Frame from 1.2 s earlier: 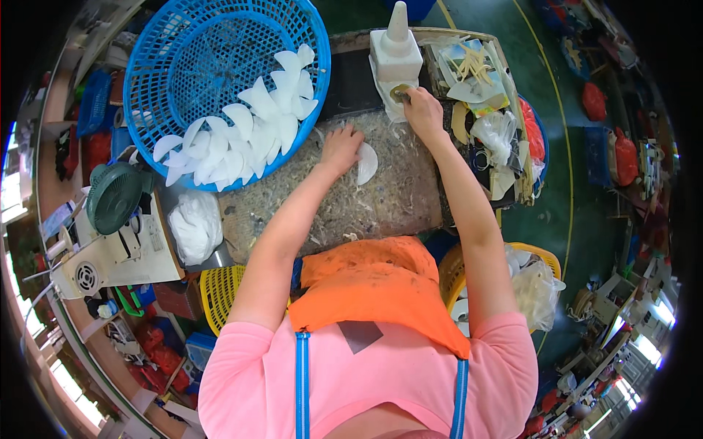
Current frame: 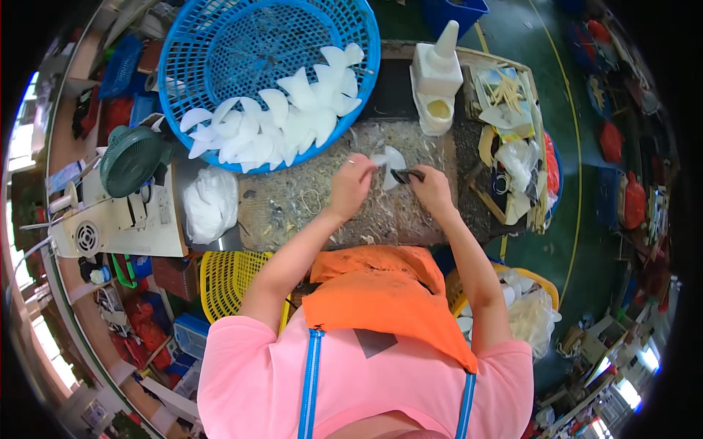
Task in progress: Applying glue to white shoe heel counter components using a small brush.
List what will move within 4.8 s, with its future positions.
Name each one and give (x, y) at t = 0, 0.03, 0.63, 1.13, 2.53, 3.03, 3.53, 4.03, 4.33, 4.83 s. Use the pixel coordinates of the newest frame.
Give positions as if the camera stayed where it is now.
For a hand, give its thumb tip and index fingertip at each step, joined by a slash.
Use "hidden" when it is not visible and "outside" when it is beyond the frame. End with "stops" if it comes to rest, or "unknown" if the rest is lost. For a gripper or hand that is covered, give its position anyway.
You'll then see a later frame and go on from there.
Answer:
small dark glue brush: (405, 176) (406, 175) (390, 193) (449, 108) stops
white half-moon heel counter: (378, 160) (373, 149) (391, 167) (379, 135) hidden hidden hidden hidden hidden hidden
white half-moon heel counter: (393, 168) (393, 168) (393, 168) (382, 137) hidden hidden hidden hidden hidden hidden
left hand: (367, 172)/(366, 169) (364, 162)/(363, 159) (382, 154)/(390, 142) (357, 159)/(364, 154) (296, 231)/(283, 219) (213, 219)/(207, 214) (217, 236)/(216, 237) (211, 235)/(215, 233) (206, 233)/(213, 229) (201, 237)/(208, 232)
right hand: (411, 174)/(412, 167) (411, 175)/(413, 168) (403, 209)/(395, 204) (451, 111)/(454, 108) (334, 211)/(332, 208) (223, 203)/(220, 201) (225, 225)/(206, 193) (228, 221)/(224, 201) (215, 217)/(215, 194) (225, 229)/(222, 204)

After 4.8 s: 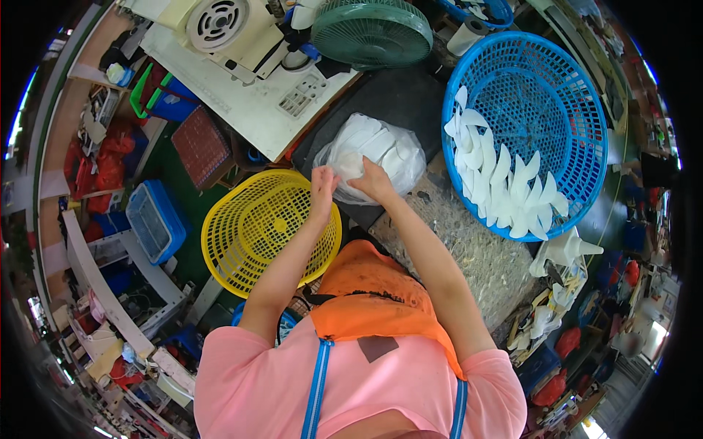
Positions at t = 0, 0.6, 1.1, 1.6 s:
stack of white heel counters: (349, 165) (419, 178) (423, 254) (403, 283)
left hand: (326, 169)/(331, 169) (309, 165)/(314, 173) (425, 258)/(424, 235) (403, 292)/(411, 266)
right hand: (349, 183)/(362, 158) (427, 181)/(423, 158) (423, 259)/(421, 250) (417, 267)/(410, 253)

